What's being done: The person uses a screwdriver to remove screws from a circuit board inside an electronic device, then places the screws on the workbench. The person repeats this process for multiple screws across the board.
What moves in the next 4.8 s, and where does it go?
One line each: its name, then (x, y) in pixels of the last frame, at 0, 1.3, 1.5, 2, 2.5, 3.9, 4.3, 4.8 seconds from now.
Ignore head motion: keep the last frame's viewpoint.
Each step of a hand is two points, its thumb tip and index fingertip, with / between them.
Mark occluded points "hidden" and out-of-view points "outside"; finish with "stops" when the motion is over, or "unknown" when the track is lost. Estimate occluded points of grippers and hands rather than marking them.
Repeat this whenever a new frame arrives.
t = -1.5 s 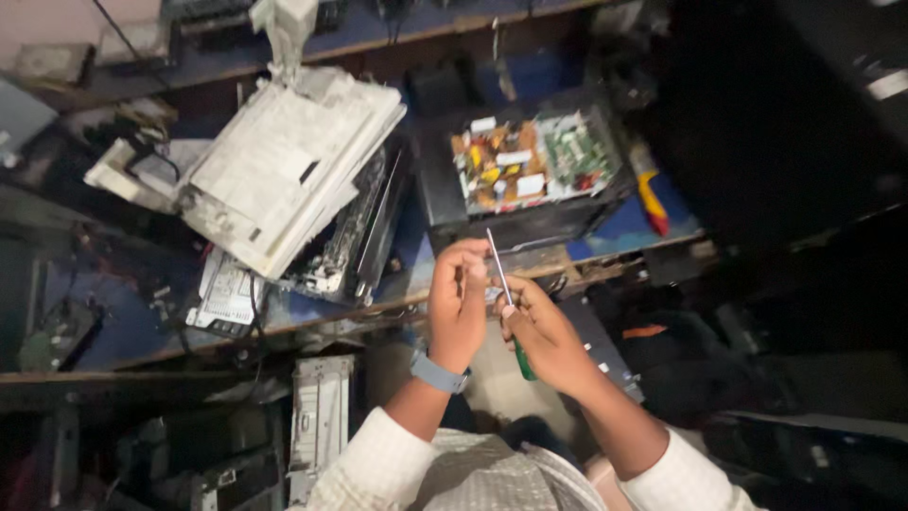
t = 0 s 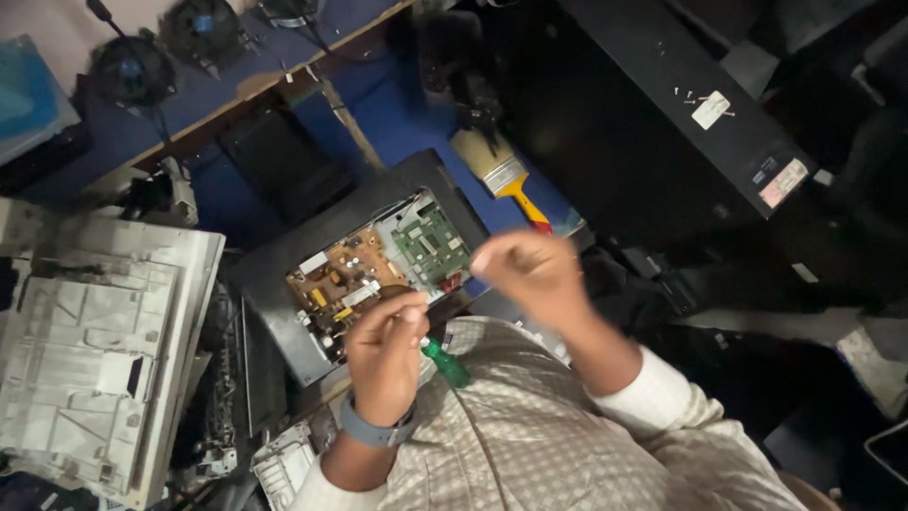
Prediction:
green-handled screwdriver: (430, 351) (363, 345) (354, 333) (400, 320) (434, 212) (255, 323) (258, 315) (248, 322)
small green circuit board: (430, 243) (430, 243) (430, 243) (430, 243) (430, 243) (402, 250) (407, 221) (442, 151)
left hand: (416, 312)/(421, 296) (318, 329)/(285, 286) (312, 336)/(292, 300) (367, 374)/(354, 320) (266, 335)/(261, 324) (271, 345)/(277, 326) (274, 340)/(281, 321) (267, 343)/(272, 325)
right hand: (482, 265)/(481, 260) (403, 380)/(372, 329) (395, 352)/(367, 322) (401, 344)/(395, 312) (435, 201)/(456, 161) (385, 245)/(373, 230) (392, 246)/(377, 230) (455, 127)/(455, 110)

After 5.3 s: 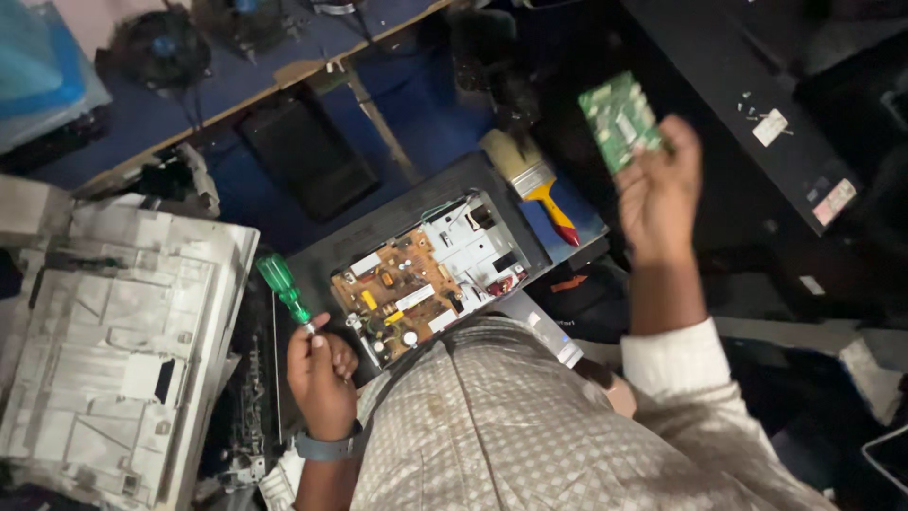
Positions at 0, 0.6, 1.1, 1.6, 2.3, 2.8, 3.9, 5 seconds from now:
green-handled screwdriver: (299, 311) (309, 313) (316, 307) (289, 315) (292, 361) (395, 309) (409, 318) hidden
small green circuit board: (621, 124) (685, 12) (676, 28) (597, 66) stops
left hand: (321, 337)/(326, 318) (330, 336)/(335, 318) (336, 331)/(342, 314) (310, 335)/(315, 318) (335, 354)/(335, 342) (411, 324)/(407, 308) (413, 329)/(411, 311) (417, 339)/(408, 333)
right hand: (643, 159)/(666, 129) outside outside outside (446, 406)/(420, 333) (397, 345)/(363, 299) (412, 344)/(377, 315) (371, 378)/(391, 375)

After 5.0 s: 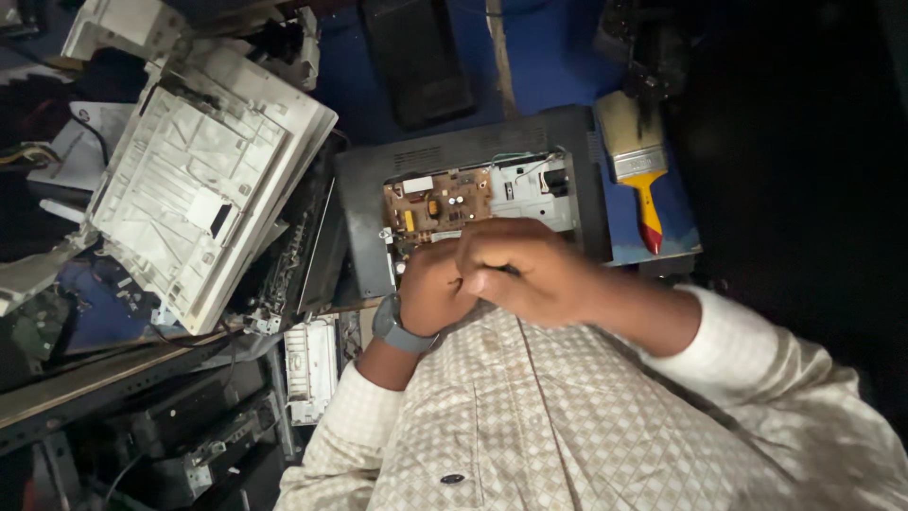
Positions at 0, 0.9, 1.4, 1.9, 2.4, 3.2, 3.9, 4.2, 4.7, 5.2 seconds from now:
left hand: (498, 271)/(491, 261) (495, 269)/(499, 258) (512, 265)/(500, 249) (495, 265)/(487, 249) (493, 265)/(503, 240) (497, 276)/(503, 251) (521, 273)/(506, 236) (512, 268)/(509, 242) (518, 276)/(512, 239) (516, 271)/(517, 241)
right hand: (468, 283)/(480, 290) (507, 274)/(550, 275) (484, 302)/(503, 300) (463, 290)/(476, 248) (527, 321)/(502, 284) (522, 294)/(476, 253) (525, 286)/(497, 257) (526, 304)/(484, 271) (517, 294)/(500, 239) (513, 291)/(491, 239)

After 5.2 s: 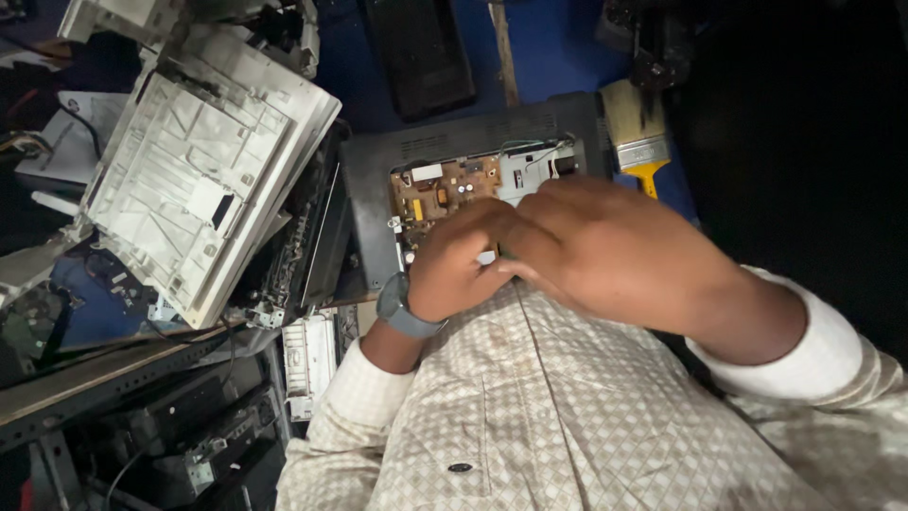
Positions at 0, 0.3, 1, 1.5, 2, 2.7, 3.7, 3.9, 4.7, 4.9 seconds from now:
green-handled screwdriver: hidden (511, 260) (465, 262) (450, 251) (424, 266) (350, 246) (357, 231) (358, 226) (542, 181) (573, 153)
left hand: (523, 259)/(523, 228) (518, 260)/(519, 237) (518, 265)/(489, 243) (494, 246)/(471, 235) (468, 252)/(451, 244) (362, 230)/(364, 238) (366, 212)/(369, 223) (366, 216)/(371, 218) (525, 204)/(530, 181) (558, 182)/(563, 157)
right hand: (521, 278)/(498, 226) (526, 292)/(489, 233) (520, 266)/(512, 233) (515, 252)/(517, 236) (520, 250)/(524, 242) outside outside outside (532, 218)/(533, 146) (562, 180)/(576, 124)

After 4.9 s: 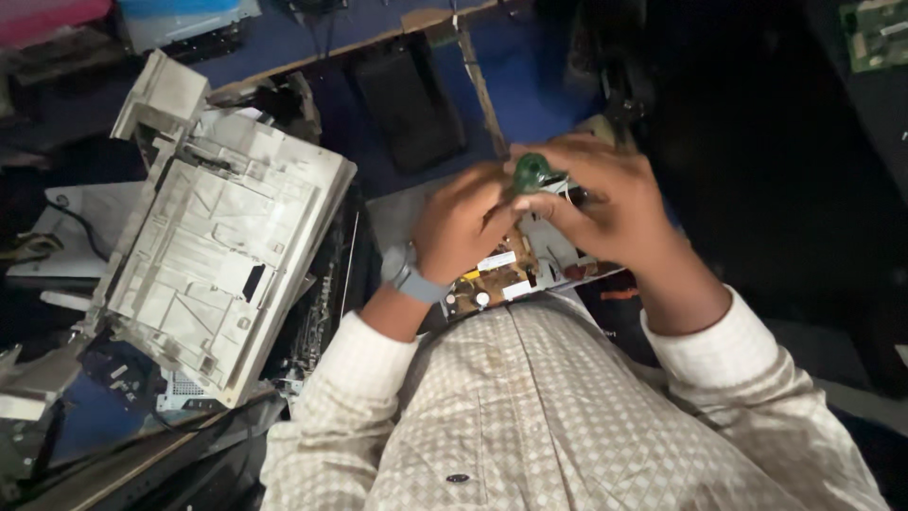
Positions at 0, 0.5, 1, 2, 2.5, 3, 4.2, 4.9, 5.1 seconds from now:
green-handled screwdriver: (526, 176) (534, 169) (534, 167) (536, 176) hidden hidden hidden hidden (485, 202)
left hand: (520, 204)/(521, 181) (527, 190)/(526, 166) (527, 190)/(525, 171) (531, 194)/(515, 184) (527, 208)/(506, 204) (527, 207)/(521, 199) (519, 202)/(524, 182) (513, 195)/(512, 173) (505, 201)/(505, 189)
right hand: (518, 201)/(520, 151) (523, 192)/(529, 146) (525, 186)/(529, 142) (532, 188)/(524, 152) (552, 164)/(541, 186) (543, 173)/(580, 186) (552, 198)/(502, 172) (539, 196)/(494, 181) (502, 224)/(498, 176)

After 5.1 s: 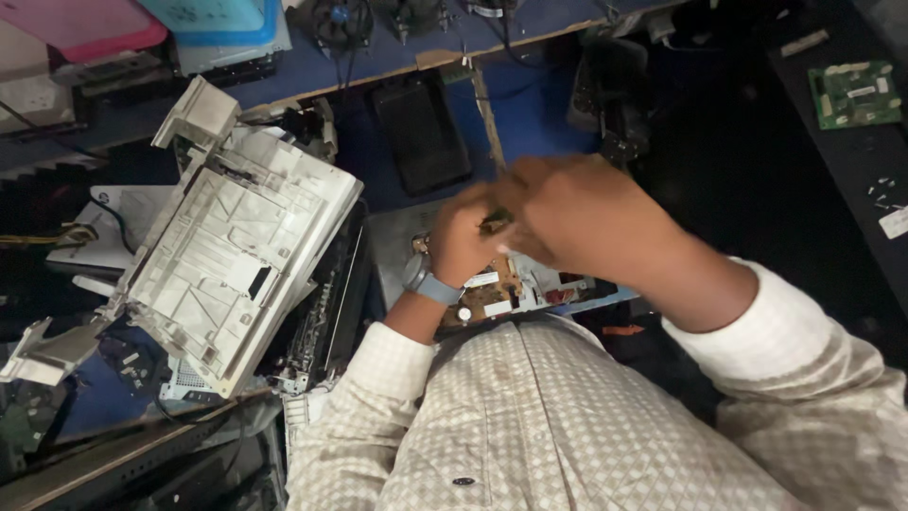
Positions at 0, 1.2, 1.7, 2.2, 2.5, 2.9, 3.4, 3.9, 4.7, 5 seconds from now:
green-handled screwdriver: (495, 221) hidden hidden hidden hidden hidden hidden (467, 228) (426, 243) (340, 262)
left hand: (513, 223)/(514, 212) (498, 226)/(499, 196) (490, 232)/(493, 205) (480, 239)/(479, 211) (481, 249)/(482, 222) (480, 245)/(470, 226) (469, 235)/(467, 206) (486, 235)/(463, 210) (455, 239)/(443, 223) (365, 252)/(343, 233)
right hand: (511, 241)/(510, 196) (525, 223)/(481, 206) (516, 229)/(481, 224) (490, 260)/(456, 227) (487, 250)/(449, 225) (474, 257)/(440, 224) (469, 236)/(435, 204) (472, 255)/(450, 211) (505, 217)/(482, 196) (489, 226)/(477, 202)

